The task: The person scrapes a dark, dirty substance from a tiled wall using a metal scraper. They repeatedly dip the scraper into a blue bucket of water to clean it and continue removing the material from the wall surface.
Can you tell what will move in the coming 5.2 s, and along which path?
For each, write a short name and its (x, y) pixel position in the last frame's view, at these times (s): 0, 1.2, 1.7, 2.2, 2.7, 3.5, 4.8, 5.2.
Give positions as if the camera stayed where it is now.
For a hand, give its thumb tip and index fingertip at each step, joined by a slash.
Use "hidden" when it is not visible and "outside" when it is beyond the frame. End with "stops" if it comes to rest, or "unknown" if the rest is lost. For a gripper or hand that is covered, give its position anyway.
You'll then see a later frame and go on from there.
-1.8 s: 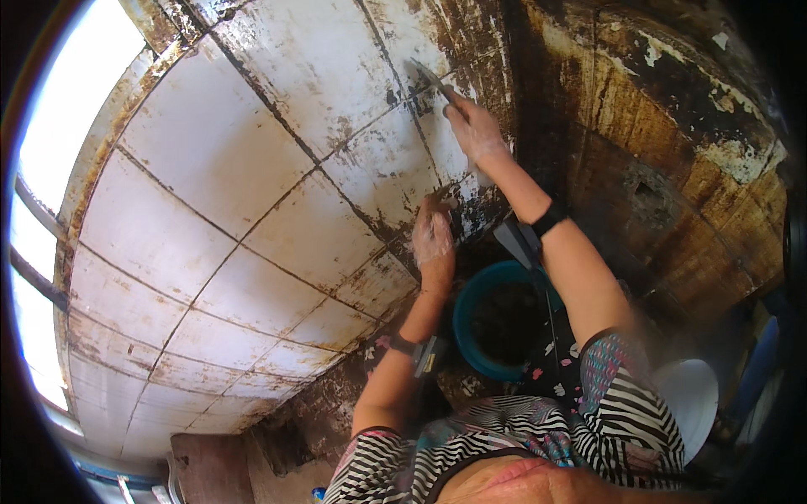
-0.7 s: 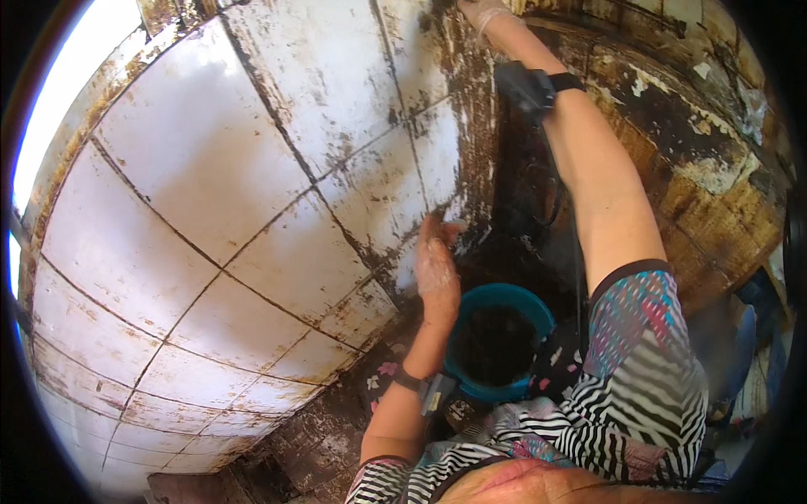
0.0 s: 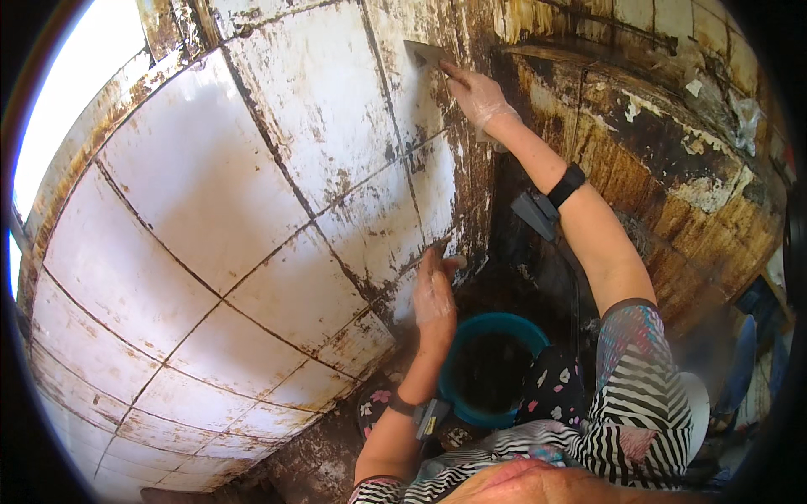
metal scraper: (432, 58) (476, 20) (469, 30) (473, 59) (456, 93) (432, 56) (403, 7) (422, 94)
left hand: (436, 270)/(441, 249) (458, 269)/(453, 249) (451, 269)/(445, 250) (465, 272)/(457, 252) (477, 276)/(469, 257) (467, 265)/(459, 247) (479, 271)/(468, 251) (484, 275)/(476, 255)
right hand: (449, 77)/(446, 66) (483, 37)/(478, 41) (466, 46)/(468, 47) (473, 72)/(475, 72) (465, 106)/(465, 105) (443, 86)/(441, 67) (421, 38)/(410, 21) (444, 118)/(433, 102)

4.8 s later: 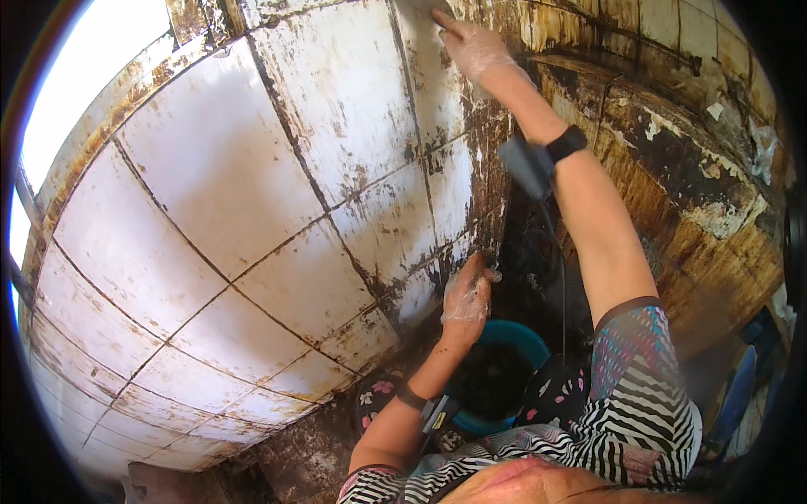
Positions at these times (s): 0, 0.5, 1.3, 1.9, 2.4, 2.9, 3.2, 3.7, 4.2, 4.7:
metal scraper: (431, 8) (445, 96) (440, 87) (445, 118) (438, 91) (455, 96) (470, 55) (458, 95) (463, 81) (455, 98)
left hand: (488, 277)/(479, 256) (492, 282)/(487, 261) (465, 275)/(464, 258) (462, 273)/(462, 258) (462, 274)/(462, 259) (467, 278)/(463, 261) (466, 278)/(464, 263) (472, 277)/(468, 260) (475, 279)/(470, 261) (479, 280)/(480, 264)
right hand: (448, 40)/(437, 22) (466, 122)/(455, 104) (454, 114)/(449, 93) (458, 144)/(453, 120) (451, 119)/(446, 95) (463, 115)/(462, 92) (476, 76)/(476, 62) (474, 107)/(471, 90) (475, 109)/(478, 91) (472, 121)/(470, 108)

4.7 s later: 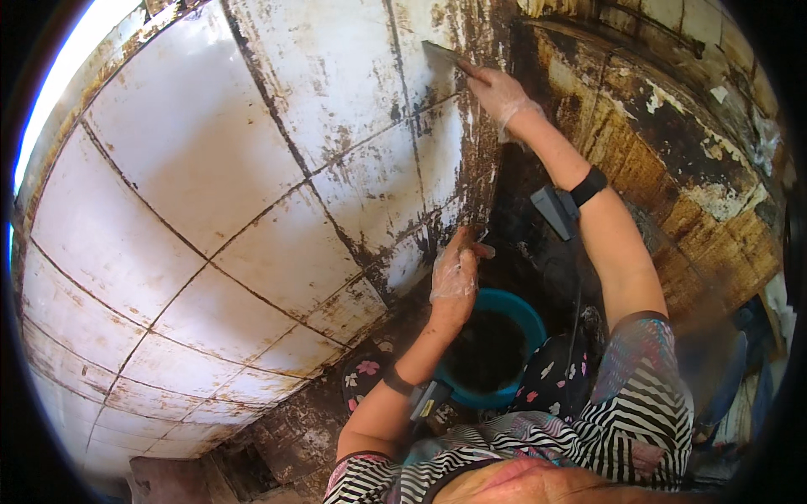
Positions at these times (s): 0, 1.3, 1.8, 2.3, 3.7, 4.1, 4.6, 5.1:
metal scraper: (446, 58) (446, 181) (373, 60) (472, 21) (468, 125) (428, 170) (436, 185) (463, 184)
left hand: (472, 248)/(472, 231) (439, 230)/(442, 221) (364, 102)/(357, 89) (452, 34)/(448, 33) (450, 145)/(446, 141) (413, 198)/(407, 196) (429, 217)/(420, 218) (462, 232)/(453, 228)
right hand: (464, 81)/(461, 68) (466, 221)/(455, 195) (502, 233)/(476, 231) (501, 222)/(476, 221) (513, 221)/(493, 225) (502, 218)/(486, 223) (466, 212)/(453, 214) (461, 210)/(467, 196)

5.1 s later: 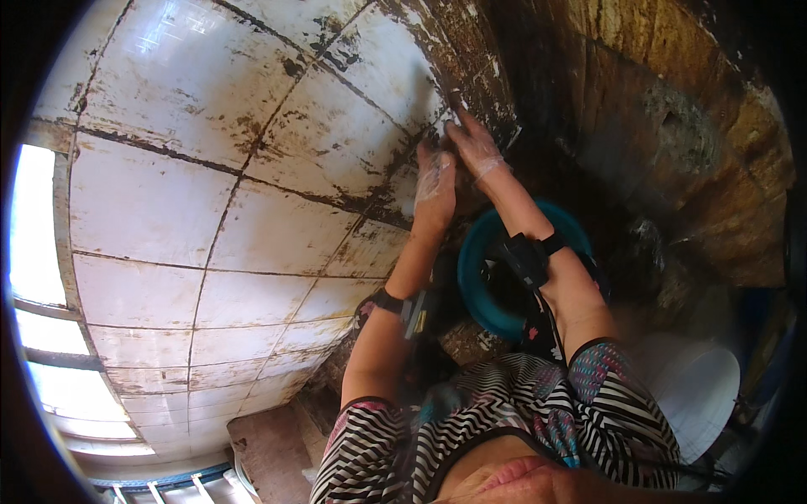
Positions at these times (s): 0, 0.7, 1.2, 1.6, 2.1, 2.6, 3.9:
metal scraper: (444, 93) (425, 64) (408, 59) (410, 33) (417, 1) (410, 4) outside
left hand: (442, 158)/(441, 150) (369, 152)/(379, 137) (342, 150)/(352, 129) (345, 152)/(353, 130) (344, 161)/(357, 137) (355, 160)/(367, 138) (351, 154)/(362, 131)
right hand: (447, 125)/(456, 105) (440, 87)/(441, 67) (413, 72)/(421, 48) (420, 55)/(420, 35) (421, 30)/(432, 18) (416, 31)/(423, 14) (384, 26)/(387, 2)

